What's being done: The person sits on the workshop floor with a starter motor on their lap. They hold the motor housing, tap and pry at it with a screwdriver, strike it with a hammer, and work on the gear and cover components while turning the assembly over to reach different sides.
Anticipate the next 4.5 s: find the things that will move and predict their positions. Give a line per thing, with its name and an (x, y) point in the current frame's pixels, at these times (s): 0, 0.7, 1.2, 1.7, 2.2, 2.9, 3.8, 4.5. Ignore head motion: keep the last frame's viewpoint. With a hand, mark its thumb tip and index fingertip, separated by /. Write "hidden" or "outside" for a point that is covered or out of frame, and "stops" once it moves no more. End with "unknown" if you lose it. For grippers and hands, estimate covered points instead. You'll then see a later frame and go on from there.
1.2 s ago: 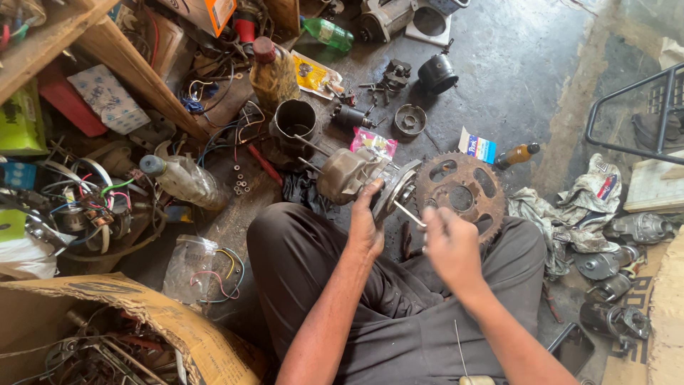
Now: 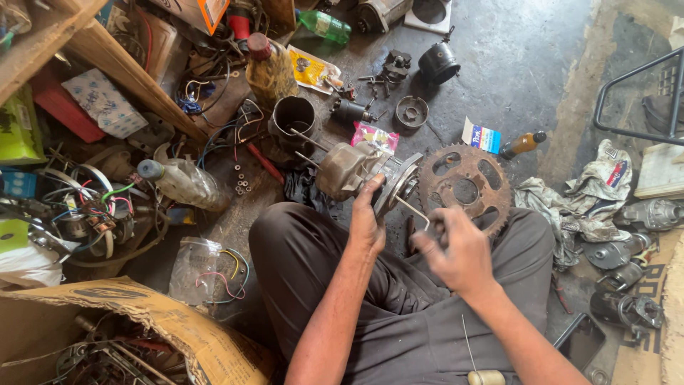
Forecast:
silver L-shaped hex key: (414, 211) (416, 212) (409, 209) (429, 190) (417, 187) (424, 193) (424, 195) (428, 198)
left hand: (374, 179)/(383, 174) (376, 181)/(385, 175) (377, 181)/(385, 177) (347, 173)/(366, 158) (336, 177)/(357, 159) (352, 177)/(368, 167) (357, 177)/(373, 168) (360, 179)/(371, 169)
right hand: (421, 233)/(439, 222) (423, 223)/(441, 220) (422, 221)/(419, 238) (447, 207)/(445, 207) (429, 203)/(435, 197) (433, 211)/(447, 205) (438, 205)/(431, 222) (438, 212)/(449, 217)

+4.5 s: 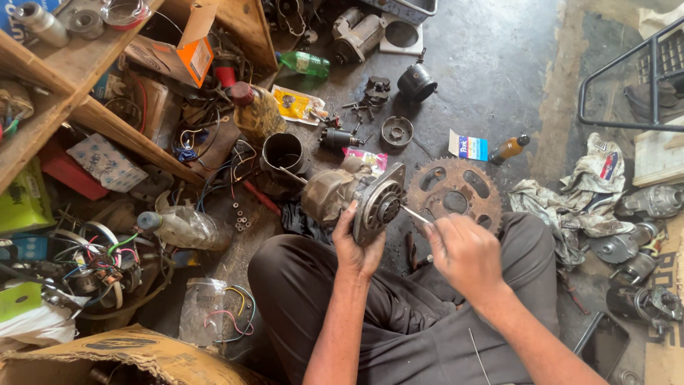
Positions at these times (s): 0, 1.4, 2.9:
silver L-shaped hex key: (418, 216) (418, 219) (391, 228)
left hand: (351, 205)/(362, 193) (353, 205)/(365, 194) (335, 208)/(362, 188)
right hand: (429, 229)/(441, 233) (418, 245)/(442, 218) (398, 228)/(398, 221)

